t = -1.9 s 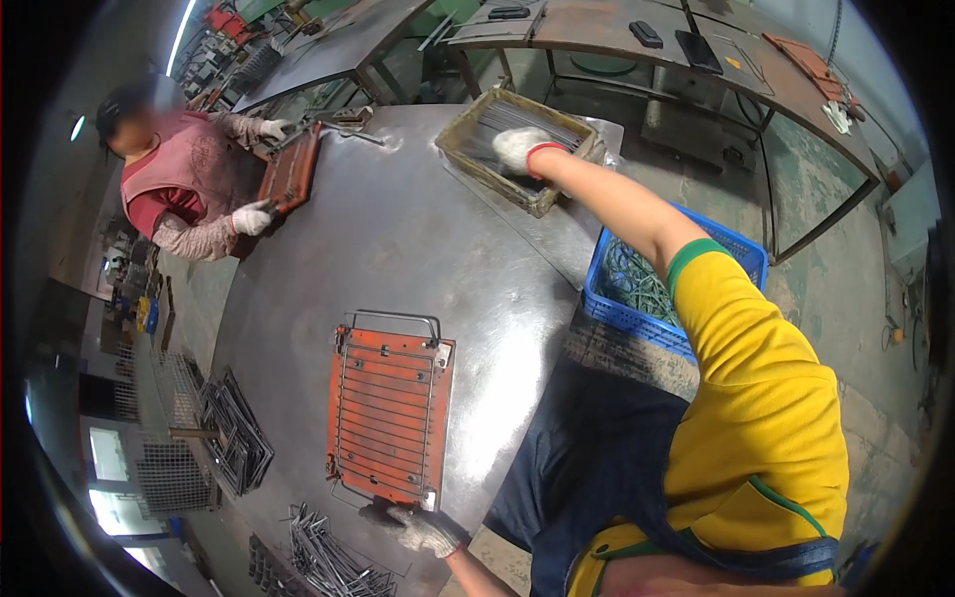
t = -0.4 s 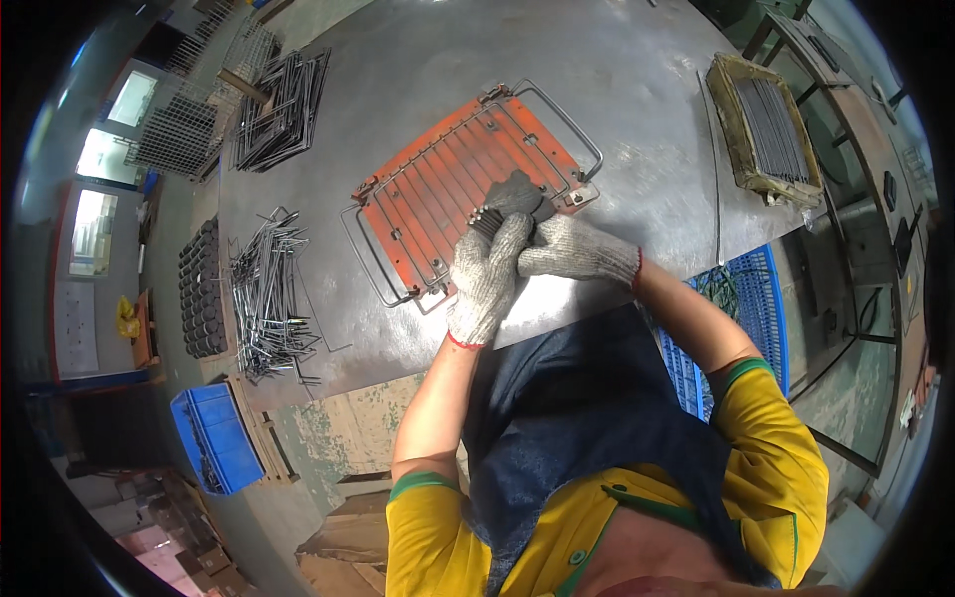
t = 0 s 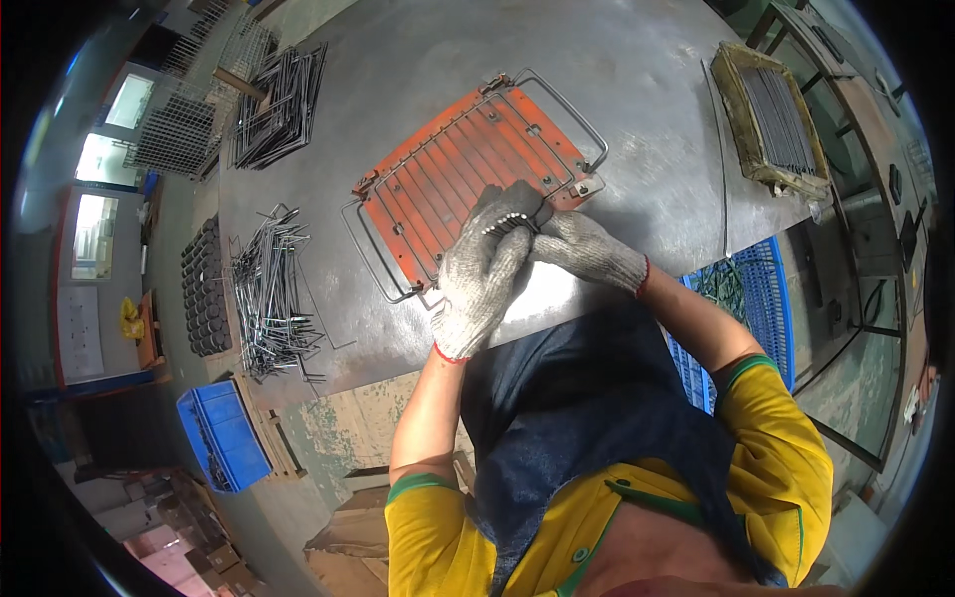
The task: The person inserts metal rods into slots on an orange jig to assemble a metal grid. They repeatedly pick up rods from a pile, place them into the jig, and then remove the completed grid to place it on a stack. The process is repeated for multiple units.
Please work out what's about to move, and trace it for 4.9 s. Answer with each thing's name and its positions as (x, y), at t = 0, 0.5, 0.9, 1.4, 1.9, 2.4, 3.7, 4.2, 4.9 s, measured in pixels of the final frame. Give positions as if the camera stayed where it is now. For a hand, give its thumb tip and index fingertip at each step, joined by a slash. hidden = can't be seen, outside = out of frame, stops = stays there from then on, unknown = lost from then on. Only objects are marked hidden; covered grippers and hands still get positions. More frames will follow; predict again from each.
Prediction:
orange jig with wide wire handles: (473, 182) (473, 182) (473, 182) (473, 182) (473, 182) (478, 192) (476, 191) (474, 188) (502, 205)
bundle of straight metal rods: (510, 225) (506, 246) (503, 176) (501, 145) (520, 174) (505, 177) (481, 208) stops
bent metal wire: (315, 303) (315, 303) (315, 303) (315, 303) (315, 303) (315, 303) hidden hidden (311, 283)
left hand: (520, 234)/(522, 199) (534, 255)/(534, 244) (488, 147)/(509, 154) (494, 141)/(490, 152) (522, 151)/(507, 125) (504, 178)/(501, 142) (440, 223)/(428, 180) (437, 233)/(421, 202) (341, 290)/(330, 295)
right hand: (520, 247)/(512, 238) (526, 272)/(511, 252) (508, 234)/(501, 229) (520, 216)/(503, 200) (569, 146)/(573, 125) (583, 152)/(576, 132) (584, 127)/(585, 113) (586, 125)/(587, 113) (627, 152)/(627, 137)

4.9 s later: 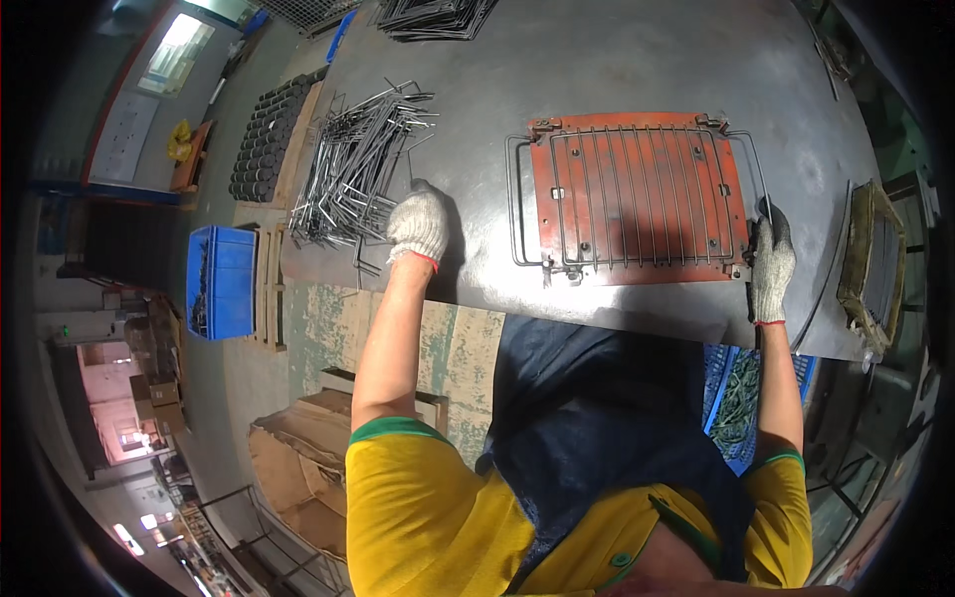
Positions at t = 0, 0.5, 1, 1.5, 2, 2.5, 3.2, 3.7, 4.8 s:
bent metal wire: (410, 172) (428, 216) (453, 236) (703, 181) (705, 225) (716, 225) (709, 209) (705, 199) (705, 199)
left hand: (439, 193)/(423, 193) (450, 255)/(425, 241) (475, 284)/(507, 278) (721, 246)/(722, 254) (721, 213)/(717, 176) (720, 206)/(715, 174) (723, 209)/(718, 172) (410, 130)/(395, 120) (297, 117)/(303, 122)
right hand: (764, 218)/(768, 205) (761, 213)/(765, 199) (784, 243)/(796, 217) (725, 277)/(721, 263) (713, 267)/(712, 245) (734, 248)/(760, 225) (758, 244)/(754, 236) (763, 247)/(752, 234) (781, 243)/(784, 223)

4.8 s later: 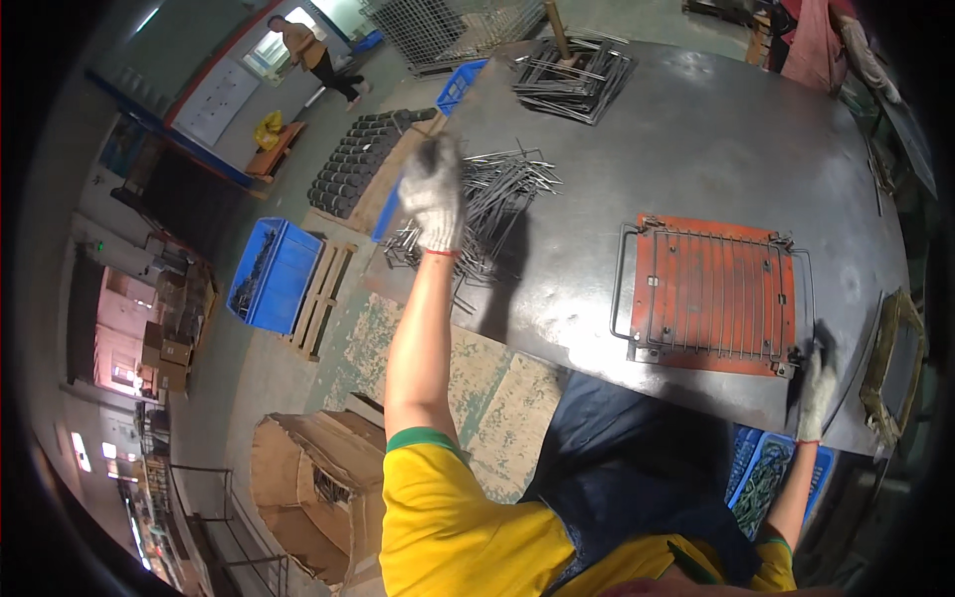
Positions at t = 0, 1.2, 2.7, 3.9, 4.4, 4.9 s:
orange jig with wide wire handles: (713, 294) (713, 294) (704, 296) (835, 118) stops
bundle of straight metal rods: (713, 294) (713, 294) (714, 295) (837, 246) stops
bent metal wire: (433, 157) (653, 300) (652, 288) hidden hidden hidden
left hand: (450, 144)/(451, 150) (674, 288)/(675, 266) (619, 273)/(597, 268) (658, 238)/(653, 220) (652, 227)/(644, 211) (644, 197)/(624, 182)
right hand: (820, 345)/(824, 328) (648, 356)/(650, 346) (718, 386)/(717, 365) (776, 332)/(777, 332) (781, 312)/(781, 315) (776, 317)/(778, 312)

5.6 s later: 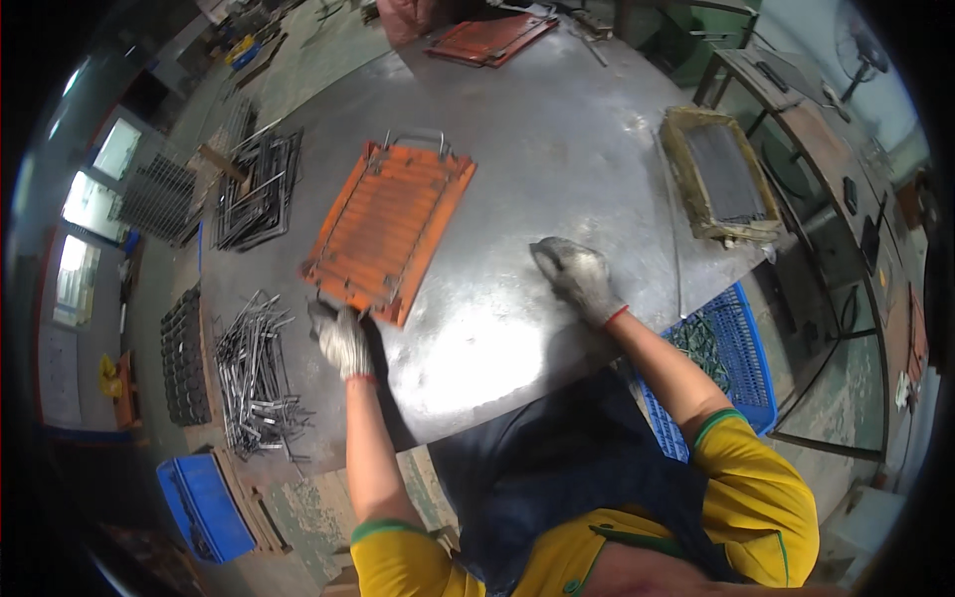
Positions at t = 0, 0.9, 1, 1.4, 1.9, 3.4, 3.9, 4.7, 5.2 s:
orange jig with narrow wire handles: (389, 231) (433, 297) (438, 294) (429, 295) (431, 297) (439, 290) stops
bundle of straight metal rods: hidden hidden hidden (701, 151) (724, 158) (466, 344) (475, 352) (457, 298) (461, 265)
left hand: (344, 309)/(321, 297) (348, 362)/(327, 347) (345, 361)/(324, 351) (338, 361)/(325, 350) (346, 363)/(330, 353) (496, 338)/(501, 317) (497, 357)/(494, 330) (455, 272)/(475, 274) (452, 248)/(460, 265)
right hand: (540, 256)/(541, 248) (701, 168)/(718, 167) (702, 176)/(714, 174) (701, 157)/(703, 159) (720, 158)/(721, 166) (501, 358)/(488, 344) (494, 359)/(466, 346) (486, 336)/(477, 345) (478, 325)/(466, 315)

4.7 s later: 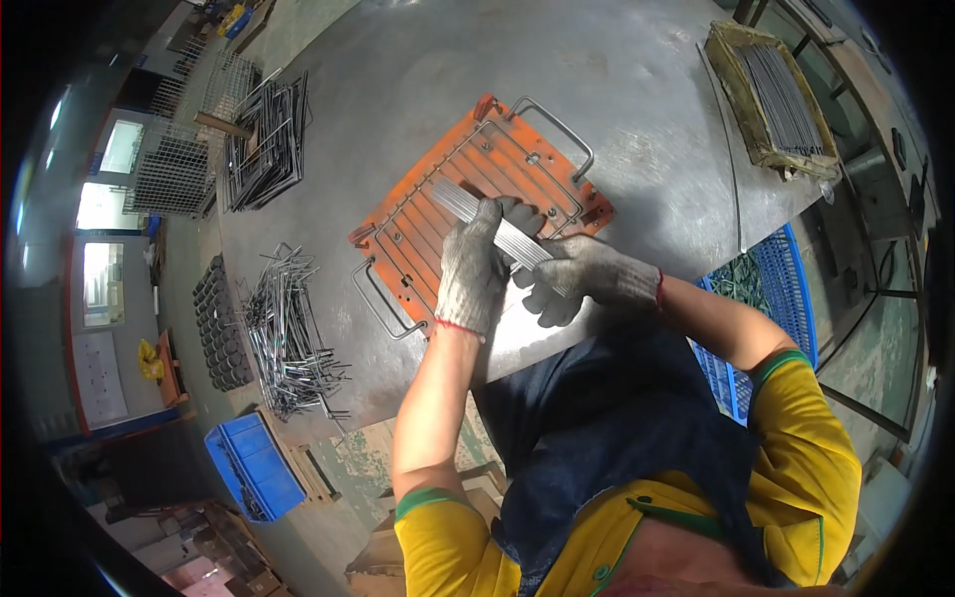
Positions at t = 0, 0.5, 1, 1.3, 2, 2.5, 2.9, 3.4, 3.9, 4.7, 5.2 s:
bundle of straight metal rods: (497, 228) (498, 190) (524, 209) (524, 206) (474, 233) (472, 232) (476, 232) (483, 228) (467, 233) stops
left hand: (492, 199)/(515, 200) (486, 173)/(496, 190) (511, 176)/(500, 148) (535, 194)/(526, 156) (483, 264)/(478, 223) (459, 270)/(443, 226) (498, 247)/(476, 200) (496, 237)/(473, 192) (429, 262)/(418, 228) (389, 173)/(383, 178) (552, 143)/(524, 101)
right hand: (532, 271)/(522, 279) (521, 256)/(506, 245) (558, 206)/(557, 191) (571, 139)/(576, 113) (567, 144)/(571, 124) (574, 140)/(576, 122) (573, 137)/(573, 127) (572, 140)/(575, 122) (570, 139)/(572, 126) (580, 150)/(579, 134) (584, 178)/(581, 177)

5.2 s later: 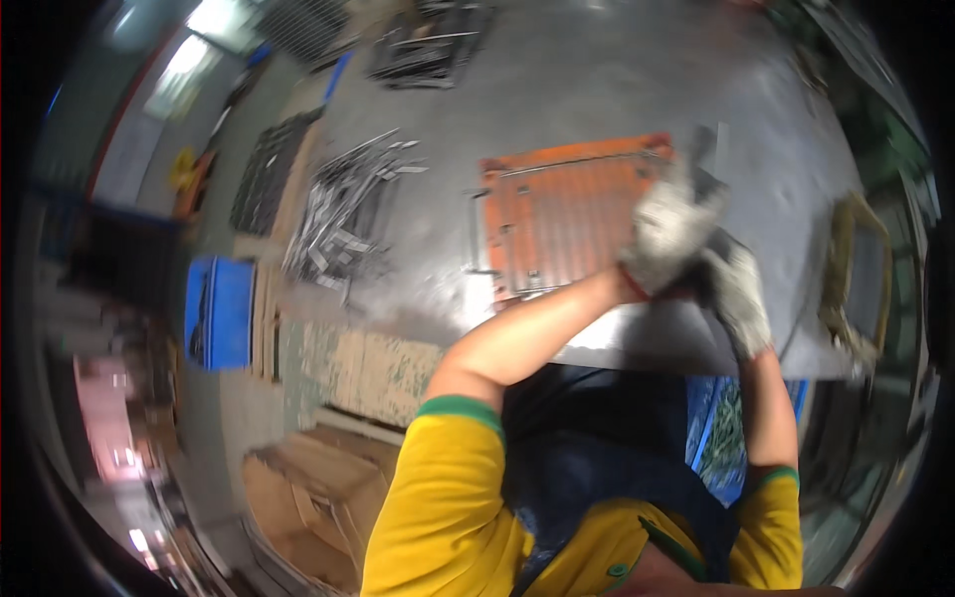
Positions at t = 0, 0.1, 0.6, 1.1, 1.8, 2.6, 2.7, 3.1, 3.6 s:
bent metal wire: hidden hidden (361, 211) (397, 262) (651, 230) (653, 234) (654, 231) (649, 224) (643, 216)
left hand: (698, 198)/(698, 154) (680, 194)/(668, 145) (385, 217)/(377, 218) (393, 190)/(392, 199) (652, 203)/(643, 206) (658, 225)/(651, 187) (657, 226)/(651, 188) (663, 213)/(651, 186) (410, 213)/(403, 214)
right hand: (698, 240)/(692, 237) (764, 231)/(759, 226) (854, 266)/(858, 264) (761, 251)/(760, 230) (681, 266)/(672, 267) (686, 272)/(698, 251) (693, 264)/(711, 237) (701, 255)/(706, 231) (705, 249)/(704, 230)

